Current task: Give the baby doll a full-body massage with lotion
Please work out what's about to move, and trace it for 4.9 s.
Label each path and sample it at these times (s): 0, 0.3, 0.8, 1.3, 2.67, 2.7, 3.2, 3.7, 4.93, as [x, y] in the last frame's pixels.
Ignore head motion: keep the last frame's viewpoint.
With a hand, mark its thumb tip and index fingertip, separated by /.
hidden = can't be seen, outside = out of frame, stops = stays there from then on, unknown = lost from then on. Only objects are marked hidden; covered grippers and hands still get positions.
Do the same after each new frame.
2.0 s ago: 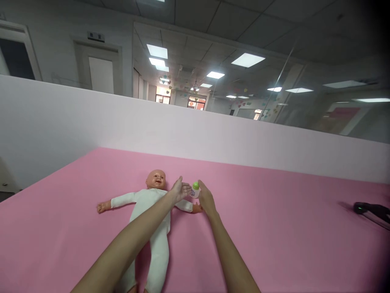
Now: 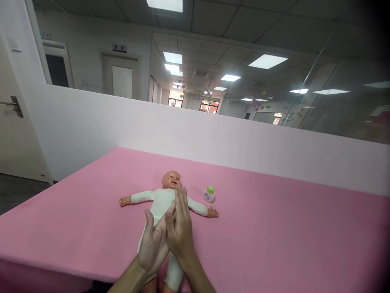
left hand: [152, 208]/[179, 200] [168, 196]/[179, 186] [170, 175]/[166, 172] [171, 173]/[173, 176] [169, 173]/[170, 177] [169, 173]/[171, 178] [169, 173]/[170, 178] [174, 188]/[172, 178] [171, 188]/[171, 177]
right hand: [165, 213]/[175, 190] [155, 222]/[164, 197] [184, 175]/[183, 175] [179, 175]/[180, 174] [180, 176]/[177, 178] [180, 176]/[177, 178] [180, 175]/[177, 178] [174, 189]/[175, 175] [177, 189]/[177, 175]

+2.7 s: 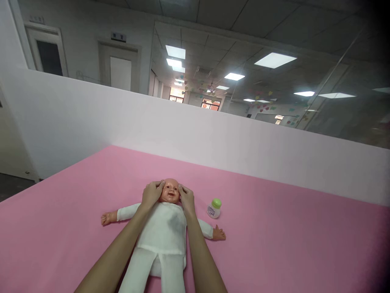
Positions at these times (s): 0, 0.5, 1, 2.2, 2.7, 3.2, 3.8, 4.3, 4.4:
left hand: [165, 181]/[167, 186] [165, 181]/[166, 186] [170, 202]/[168, 187] [167, 202]/[167, 185] unknown
right hand: [178, 185]/[175, 186] [179, 184]/[174, 186] [170, 203]/[172, 185] [174, 204]/[175, 183] [173, 202]/[174, 183] [177, 199]/[177, 184] [192, 219]/[196, 227] [213, 243]/[222, 239] [213, 241]/[220, 235]

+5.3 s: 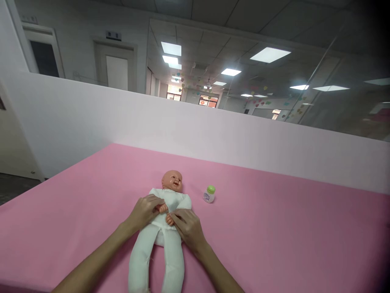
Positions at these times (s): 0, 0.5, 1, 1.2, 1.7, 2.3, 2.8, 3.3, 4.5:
left hand: [160, 205]/[164, 207] [127, 190]/[125, 191] [157, 192]/[155, 190] [162, 205]/[165, 208] [130, 188]/[127, 190] [163, 205]/[165, 207] [135, 187]/[131, 188] [155, 193]/[153, 191] [161, 204]/[162, 202]
right hand: [175, 218]/[168, 217] [214, 206]/[214, 205] [186, 202]/[187, 198] [171, 218]/[164, 215] [213, 204]/[213, 205] [174, 218]/[167, 215] [212, 201]/[214, 200] [193, 203]/[195, 198] [184, 212]/[182, 209]

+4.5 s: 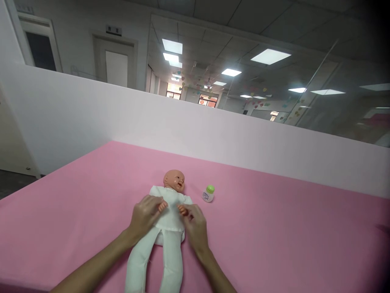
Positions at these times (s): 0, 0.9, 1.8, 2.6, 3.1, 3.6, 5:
left hand: [162, 203]/[163, 201] [138, 186]/[133, 188] [133, 191]/[128, 194] [161, 209]/[168, 208] [139, 187]/[135, 184] [125, 192]/[120, 198] [197, 193]/[215, 199]
right hand: [185, 211]/[182, 208] [211, 201]/[212, 204] [209, 205]/[212, 208] [177, 222]/[169, 219] [210, 202]/[212, 201] [214, 209]/[215, 215] [185, 195]/[187, 179]

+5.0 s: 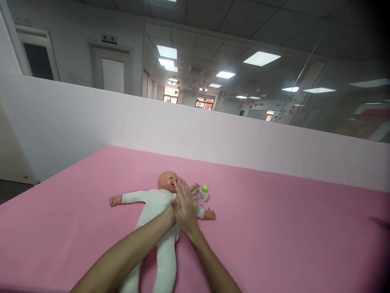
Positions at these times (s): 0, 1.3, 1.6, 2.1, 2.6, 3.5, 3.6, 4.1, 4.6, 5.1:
left hand: [190, 192]/[207, 197] [147, 202]/[145, 192] [144, 198]/[140, 188] [158, 204]/[154, 193] [142, 199]/[135, 190] [145, 202]/[142, 193] [142, 201]/[141, 195] [163, 203]/[163, 193] [154, 203]/[153, 194] [129, 199]/[126, 200]
right hand: [177, 194]/[180, 178] [183, 208]/[188, 200] [188, 205]/[193, 197] [170, 206]/[175, 196] [189, 209]/[194, 201] [184, 210]/[191, 202] [186, 210]/[194, 203] [167, 205]/[171, 194] [174, 207]/[178, 197] [201, 214]/[204, 209]

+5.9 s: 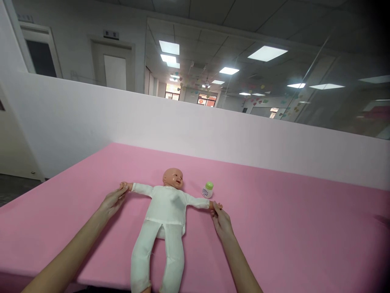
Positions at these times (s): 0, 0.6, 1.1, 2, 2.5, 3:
left hand: [129, 187]/[128, 187] [135, 178]/[137, 180] [157, 171]/[153, 176] [145, 193]/[147, 190] [142, 202]/[143, 197] [161, 174]/[155, 181]
right hand: [213, 202]/[215, 203] [212, 193]/[209, 194] [189, 174]/[187, 178] [194, 197]/[190, 194] [195, 210]/[190, 207] [186, 178]/[186, 184]

